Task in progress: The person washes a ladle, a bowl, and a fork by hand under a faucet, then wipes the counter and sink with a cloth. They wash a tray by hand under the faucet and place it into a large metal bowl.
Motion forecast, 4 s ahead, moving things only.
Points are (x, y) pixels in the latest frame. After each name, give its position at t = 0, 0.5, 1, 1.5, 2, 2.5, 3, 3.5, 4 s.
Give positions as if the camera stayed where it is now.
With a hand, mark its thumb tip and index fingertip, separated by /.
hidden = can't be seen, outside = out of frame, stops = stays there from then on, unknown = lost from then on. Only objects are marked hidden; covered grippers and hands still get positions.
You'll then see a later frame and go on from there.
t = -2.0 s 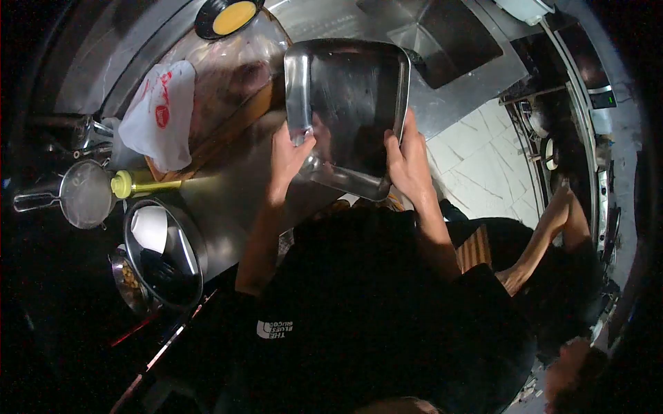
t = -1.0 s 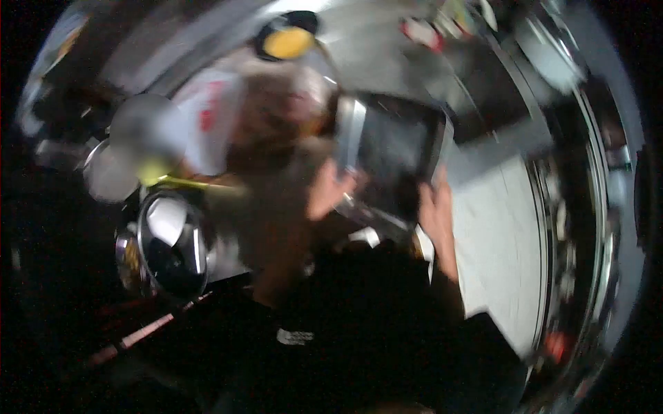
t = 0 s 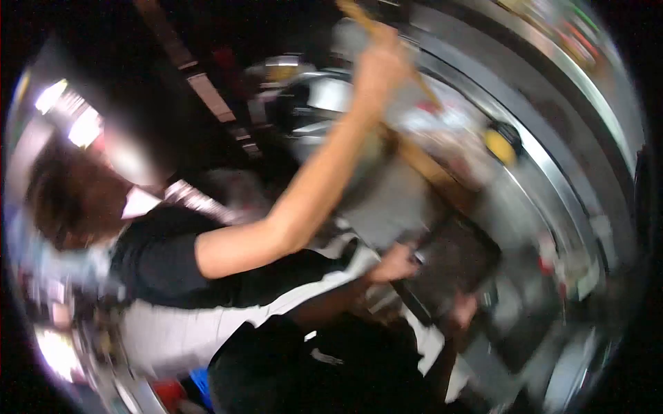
rectangular metal tray: (448, 267) (496, 307) (533, 312) (537, 314) (529, 346) (570, 340) (564, 337) (560, 338) (555, 341)
left hand: (416, 264)/(414, 255) (480, 294)/(486, 277) (495, 311)/(499, 306) (513, 309)/(510, 308) (505, 348)/(510, 342) (544, 340)/(546, 333) (541, 343)/(541, 334) (537, 341)/(531, 341) (536, 339)/(535, 338)
right hand: (462, 287)/(463, 288) (503, 334)/(514, 326) (540, 339)/(554, 330) (532, 338)/(538, 333) (541, 370)/(551, 362) (558, 358)/(561, 357) (554, 355)/(558, 354) (551, 356)/(552, 354) (545, 357)/(547, 358)

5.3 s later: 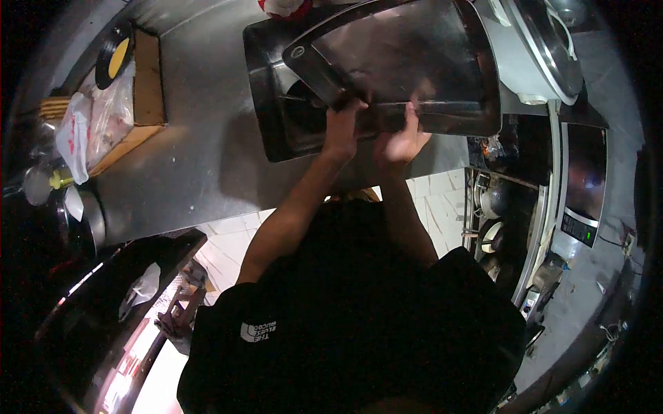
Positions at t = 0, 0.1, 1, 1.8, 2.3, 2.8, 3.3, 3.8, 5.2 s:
rectangular metal tray: (399, 67) (402, 65) (404, 78) (434, 60) (421, 53) (423, 47) (407, 54) (356, 66) (363, 82)
left hand: (363, 108)/(363, 98) (368, 112)/(366, 96) (380, 114)/(375, 108) (413, 104)/(403, 97) (403, 96)/(400, 98) (410, 102)/(405, 98) (385, 98)/(385, 97) (337, 107)/(324, 108) (332, 118)/(318, 106)
right hand: (410, 103)/(422, 94) (415, 102)/(426, 95) (414, 109)/(411, 103) (431, 104)/(441, 86) (441, 81)/(431, 73) (437, 77)/(430, 68) (429, 79)/(429, 75) (414, 62)/(416, 44) (392, 38)/(390, 34)

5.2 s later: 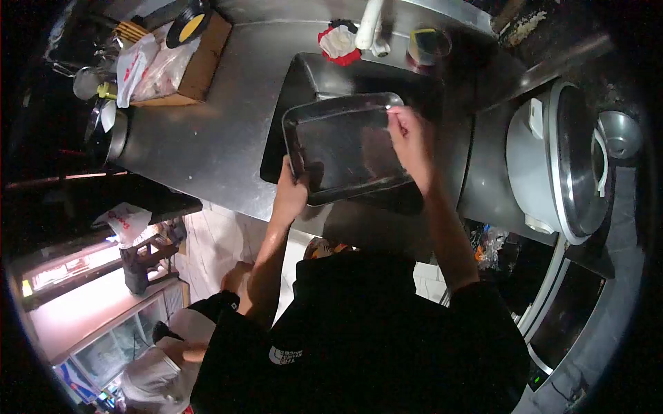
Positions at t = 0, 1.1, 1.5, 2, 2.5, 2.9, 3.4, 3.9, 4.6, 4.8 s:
rectangular metal tray: (347, 147) (369, 154) (372, 131) (376, 131) (342, 105) (358, 101) (341, 139) (384, 153) (395, 170) (415, 145)
left hand: (308, 167)/(303, 152) (340, 160)/(340, 148) (339, 119)/(343, 108) (333, 130)/(335, 120) (309, 121)/(305, 103) (331, 126)/(332, 126) (314, 147)/(314, 122) (352, 165)/(374, 143) (309, 148)/(332, 123) (302, 147)/(320, 123)
right hand: (392, 115)/(394, 110) (381, 79)/(378, 79) (377, 41)/(380, 42) (353, 129)/(351, 113) (340, 110)/(356, 89) (377, 99)/(382, 87) (379, 44)/(373, 46) (409, 161)/(418, 137) (428, 155)/(431, 136) (431, 159)/(434, 141)

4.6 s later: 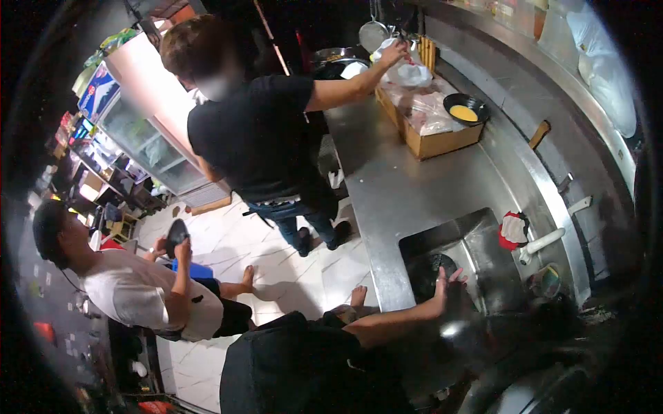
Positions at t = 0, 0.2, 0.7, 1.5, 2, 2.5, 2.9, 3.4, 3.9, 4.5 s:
rectangular metal tray: (464, 326) (487, 324) (496, 279) (405, 111) (345, 49) (343, 58) (343, 64) (347, 71) stops
left hand: (440, 263)/(461, 266) (440, 258)/(461, 258) (436, 234)/(447, 220) (367, 145)/(367, 138) (336, 196)/(340, 191) (314, 224)/(318, 221) (317, 220)/(320, 219) (323, 228)/(327, 227) (325, 235)/(328, 234) (329, 242)/(331, 245)
right hand: (485, 337)/(495, 330) (484, 340)/(494, 334) (483, 292)/(492, 286) (435, 116)/(443, 115) (361, 51)/(360, 44) (353, 57)/(351, 52) (350, 75)/(355, 63) (348, 84)/(355, 75) (313, 95)/(313, 89) (428, 190)/(428, 193)

